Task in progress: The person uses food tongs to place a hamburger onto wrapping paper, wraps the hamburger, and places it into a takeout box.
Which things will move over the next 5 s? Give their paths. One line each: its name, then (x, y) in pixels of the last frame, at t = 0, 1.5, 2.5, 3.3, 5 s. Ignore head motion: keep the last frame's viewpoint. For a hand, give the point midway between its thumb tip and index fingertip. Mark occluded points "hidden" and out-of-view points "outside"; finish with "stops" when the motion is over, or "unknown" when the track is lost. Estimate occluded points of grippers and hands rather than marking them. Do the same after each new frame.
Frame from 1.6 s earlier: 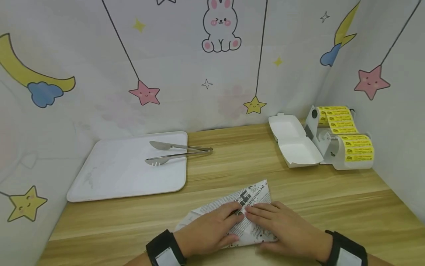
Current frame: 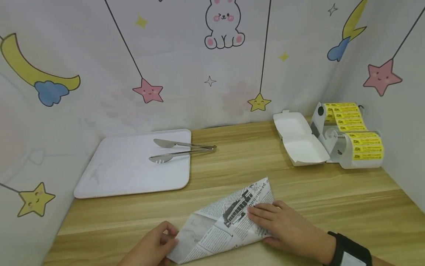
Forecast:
hamburger in newsprint wrapping paper: (232, 219) (236, 214) (234, 217) (236, 217) (242, 216)

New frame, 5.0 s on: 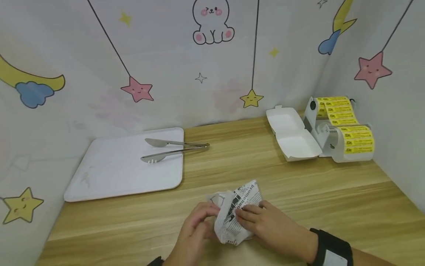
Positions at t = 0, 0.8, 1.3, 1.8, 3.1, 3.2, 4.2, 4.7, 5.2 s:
hamburger in newsprint wrapping paper: (234, 214) (239, 214) (242, 217) (241, 217) (236, 218) (237, 219) (234, 220) (235, 220) (240, 222)
left hand: (216, 215) (234, 215) (234, 219) (234, 221) (227, 218) (227, 219) (225, 221) (225, 223) (229, 222)
right hand: (238, 224) (241, 231) (246, 224) (245, 232) (240, 236) (240, 235) (238, 234) (239, 233) (288, 186)

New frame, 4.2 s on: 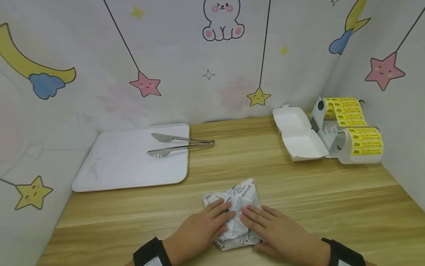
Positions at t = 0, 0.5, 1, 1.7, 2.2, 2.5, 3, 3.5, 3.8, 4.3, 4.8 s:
right hand: (242, 230) (242, 230) (293, 185) (349, 152) (349, 149) (350, 152) (353, 150) (344, 156) (351, 154) (353, 152) (349, 157)

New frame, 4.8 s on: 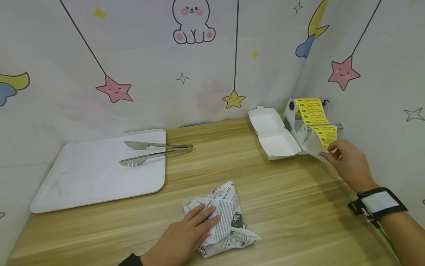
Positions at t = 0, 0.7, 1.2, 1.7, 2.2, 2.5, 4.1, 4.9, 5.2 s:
strip of yellow labels: (325, 135) (324, 135) (322, 136) (330, 133) (340, 132) (348, 132) (324, 138) stops
yellow sticker: hidden hidden hidden hidden hidden hidden (372, 137) (221, 202) (218, 207)
right hand: (319, 153) (317, 152) (318, 150) (344, 143) (362, 141) (371, 140) (374, 133) (226, 206) (219, 212)

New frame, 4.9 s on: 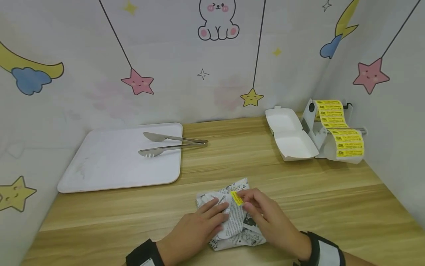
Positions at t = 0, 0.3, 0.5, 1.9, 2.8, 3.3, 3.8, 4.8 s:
yellow sticker: (236, 198) (233, 203) (231, 200) (230, 205) (232, 210) stops
right hand: (241, 202) (234, 208) (232, 206) (230, 211) (235, 227) (233, 231) (233, 230) (270, 166)

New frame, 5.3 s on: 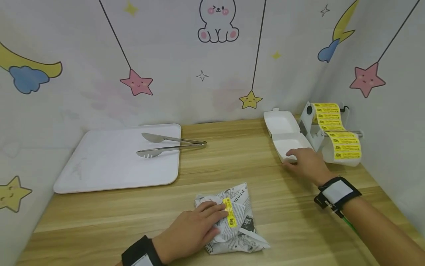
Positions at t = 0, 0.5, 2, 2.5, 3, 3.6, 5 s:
hamburger in newsprint wrapping paper: (230, 221) (230, 221) (230, 220) (223, 209) (215, 200) (207, 194) (203, 198)
white clamshell takeout box: (288, 135) (289, 136) (287, 139) (279, 155) (272, 173) (257, 187) (263, 194)
yellow sticker: (230, 212) (230, 212) (230, 212) (223, 202) (216, 193) (209, 187) (203, 190)
left hand: (221, 220) (221, 220) (224, 222) (217, 213) (210, 203) (202, 196) (197, 199)
right hand: (279, 159) (279, 163) (279, 166) (271, 188) (263, 213) (253, 236) (202, 193)

